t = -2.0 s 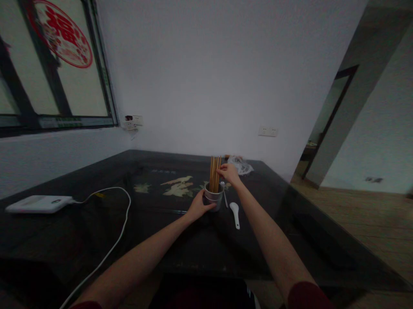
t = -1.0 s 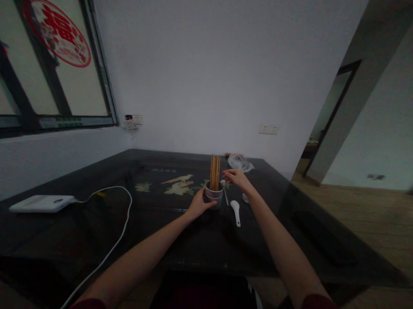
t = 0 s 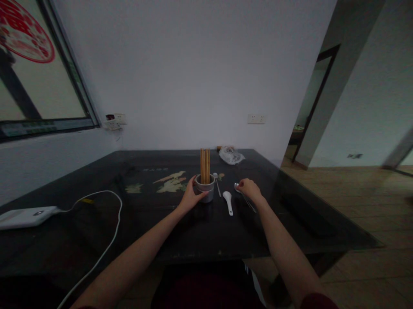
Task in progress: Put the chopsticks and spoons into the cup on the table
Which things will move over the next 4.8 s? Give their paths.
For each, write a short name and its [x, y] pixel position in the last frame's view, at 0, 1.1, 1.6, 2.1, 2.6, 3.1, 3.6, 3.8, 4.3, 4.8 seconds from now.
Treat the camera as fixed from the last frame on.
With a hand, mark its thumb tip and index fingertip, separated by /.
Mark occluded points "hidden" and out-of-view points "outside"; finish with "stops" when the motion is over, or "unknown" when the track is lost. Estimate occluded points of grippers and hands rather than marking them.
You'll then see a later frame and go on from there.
slim metal spoon: [217, 183] [217, 183] [217, 175] [227, 175] [232, 160] [193, 150] [198, 161] [199, 162] [199, 166] [199, 169]
left hand: [207, 192]/[197, 176] [236, 199]/[240, 192] [226, 184]/[226, 184] [230, 184]/[229, 182] [233, 165]/[232, 163] [196, 151]/[196, 152] [201, 162]/[200, 165] [200, 164]/[201, 166] [201, 167]/[200, 169] [200, 167]/[200, 172]
right hand: [237, 188]/[239, 188] [239, 190]/[240, 189] [238, 190]/[240, 188] [236, 189]/[238, 187] [235, 190]/[236, 189] [223, 188]/[222, 186] [210, 193]/[213, 177] [205, 195]/[209, 177] [203, 198]/[208, 180] [203, 198]/[208, 181]

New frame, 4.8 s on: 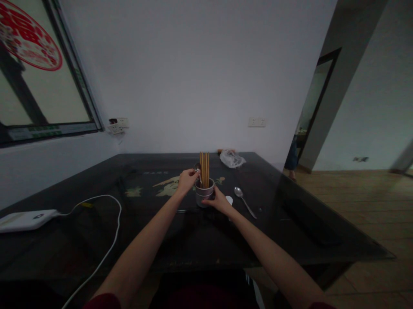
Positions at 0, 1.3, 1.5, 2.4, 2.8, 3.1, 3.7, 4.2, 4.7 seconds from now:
left hand: [200, 171]/[199, 176] [196, 173]/[194, 171] [191, 168]/[190, 166] [193, 190]/[194, 189] [192, 189]/[193, 188] [192, 188]/[194, 188] [196, 189]/[199, 188] [204, 198]/[201, 188] [205, 200]/[201, 188]
right hand: [203, 202]/[208, 185] [202, 203]/[207, 184] [203, 203]/[208, 185] [207, 205]/[211, 185] [217, 197]/[216, 185] [235, 189]/[236, 189] [241, 200]/[244, 196] [244, 198]/[245, 195] [244, 197]/[244, 194]

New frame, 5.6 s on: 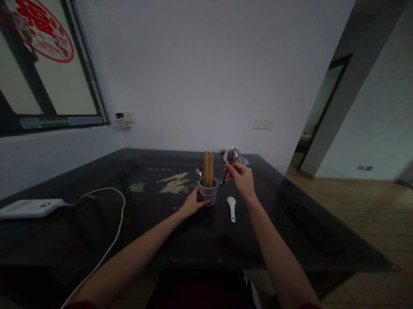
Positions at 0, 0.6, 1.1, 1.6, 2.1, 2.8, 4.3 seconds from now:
large metal spoon: [230, 162] [210, 170] [207, 176] stops
left hand: [210, 201]/[206, 189] [210, 201]/[206, 189] [210, 201]/[206, 188] [210, 201]/[206, 188] [210, 202]/[206, 187] [210, 203]/[205, 186] [231, 222]/[226, 217]
right hand: [228, 165]/[225, 168] [208, 176]/[209, 178] [208, 180]/[210, 181] [210, 179]/[209, 180] [213, 176]/[212, 177] [215, 173]/[213, 171] [237, 193]/[236, 193]

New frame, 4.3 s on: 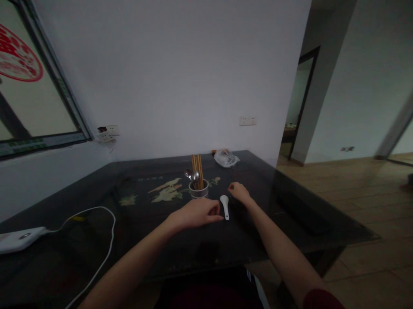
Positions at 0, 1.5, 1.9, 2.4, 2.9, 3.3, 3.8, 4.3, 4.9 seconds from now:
white ceramic soup spoon: [225, 205] [224, 209] [227, 202] [228, 206] [222, 182] [194, 168] [202, 177] [203, 182] [203, 184]
left hand: [222, 220]/[217, 217] [225, 199]/[225, 192] [225, 200]/[224, 199] [226, 201]/[228, 202] [224, 179]/[225, 178] [193, 163]/[191, 164] [198, 175]/[199, 176] [199, 179]/[199, 180] [199, 183]/[199, 183]
right hand: [229, 190]/[228, 191] [228, 192]/[229, 191] [229, 192]/[229, 192] [230, 190]/[231, 190] [229, 188]/[229, 189] [211, 199]/[210, 187] [199, 205]/[202, 184] stops

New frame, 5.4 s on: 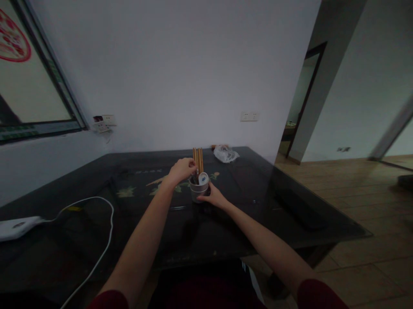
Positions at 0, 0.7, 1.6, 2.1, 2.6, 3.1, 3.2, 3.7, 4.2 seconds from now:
grey cup: [199, 191] [199, 192] [201, 191] [202, 191] [206, 189] [221, 186] [224, 185] [234, 184] [236, 183]
bunch of wooden chopsticks: [199, 162] [199, 162] [199, 162] [199, 162] [202, 160] [218, 157] [221, 157] [233, 157] [235, 157]
slim metal spoon: [189, 169] [189, 169] [189, 169] [189, 169] [194, 167] [211, 165] [214, 165] [225, 162] [227, 162]
large metal spoon: [196, 172] [196, 172] [196, 172] [196, 172] [201, 170] [217, 168] [220, 168] [231, 167] [232, 167]
white ceramic soup spoon: [203, 179] [203, 179] [203, 179] [203, 179] [209, 177] [226, 174] [229, 174] [239, 173] [241, 173]
left hand: [196, 167]/[196, 169] [184, 179]/[186, 178] [193, 186]/[195, 184] [194, 187]/[195, 184] [201, 189]/[201, 181] [210, 203]/[210, 186] [210, 202]/[210, 187] [210, 204]/[214, 196] [210, 205]/[214, 200]
right hand: [198, 199]/[202, 180] [198, 199]/[202, 182] [200, 198]/[205, 184] [200, 197]/[204, 182] [204, 195]/[208, 181] [221, 193]/[222, 179] [224, 191]/[226, 178] [233, 190]/[235, 178] [235, 189]/[237, 177]

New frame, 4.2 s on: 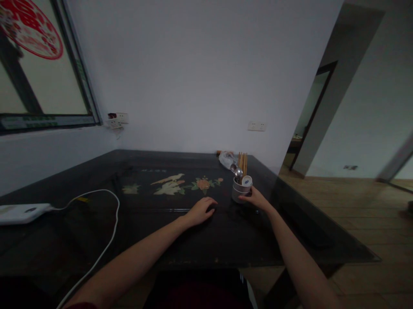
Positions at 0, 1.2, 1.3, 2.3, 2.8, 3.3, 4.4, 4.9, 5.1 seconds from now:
left hand: [214, 210]/[218, 206] [213, 208]/[217, 204] [212, 205]/[215, 203] [202, 200]/[201, 202] stops

